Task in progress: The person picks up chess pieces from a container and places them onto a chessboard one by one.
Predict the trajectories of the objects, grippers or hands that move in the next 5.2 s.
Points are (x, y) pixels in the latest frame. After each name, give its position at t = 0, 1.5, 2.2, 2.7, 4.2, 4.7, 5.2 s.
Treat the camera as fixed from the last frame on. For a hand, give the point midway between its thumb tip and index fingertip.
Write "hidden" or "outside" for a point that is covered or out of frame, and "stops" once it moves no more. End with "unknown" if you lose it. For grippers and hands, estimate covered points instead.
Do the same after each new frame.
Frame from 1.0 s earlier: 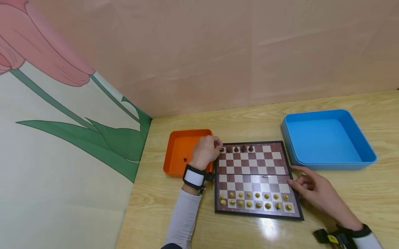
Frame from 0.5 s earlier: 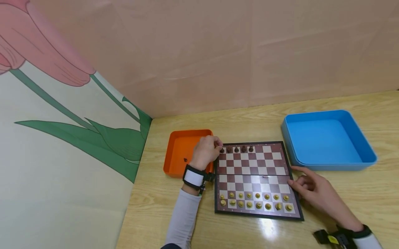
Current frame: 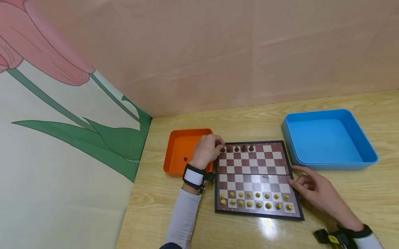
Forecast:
dark chess bishop: hidden hidden hidden hidden (205, 159) (205, 156) (222, 149)
left hand: (234, 145) (208, 152) (208, 158) (210, 159) (215, 162) (216, 158) (234, 152)

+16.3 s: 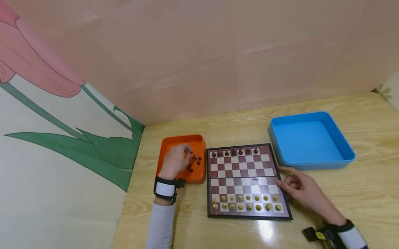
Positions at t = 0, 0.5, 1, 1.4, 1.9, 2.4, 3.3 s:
dark chess rook: (191, 154) (210, 148) (230, 147) (246, 147) (259, 148) (264, 149) (263, 150)
left hand: (203, 154) (220, 148) (240, 146) (256, 146) (270, 147) (276, 148) (276, 149)

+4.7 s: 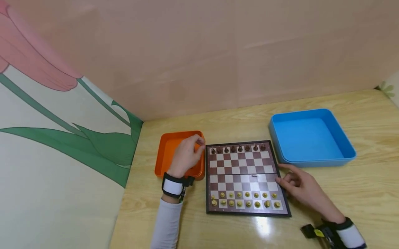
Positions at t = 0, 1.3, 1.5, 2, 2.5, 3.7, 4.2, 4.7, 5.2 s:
dark chess pawn: hidden (194, 154) (194, 154) (195, 150) (201, 150) (213, 156) stops
left hand: (215, 146) (206, 154) (205, 153) (207, 149) (213, 150) (224, 156) (224, 156) (218, 149) (208, 155)

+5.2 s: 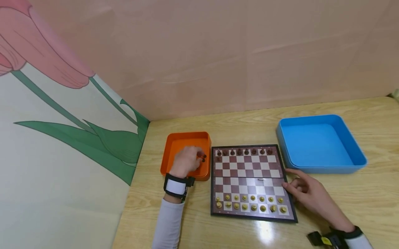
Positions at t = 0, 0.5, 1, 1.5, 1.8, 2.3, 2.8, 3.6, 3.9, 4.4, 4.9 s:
dark chess pawn: (203, 160) (203, 159) (202, 156) (208, 150) (215, 150) (224, 154) (225, 157) stops
left hand: (213, 157) (213, 162) (212, 155) (218, 149) (226, 150) (235, 153) (236, 156) (238, 157) (238, 158) (238, 157) (226, 149)

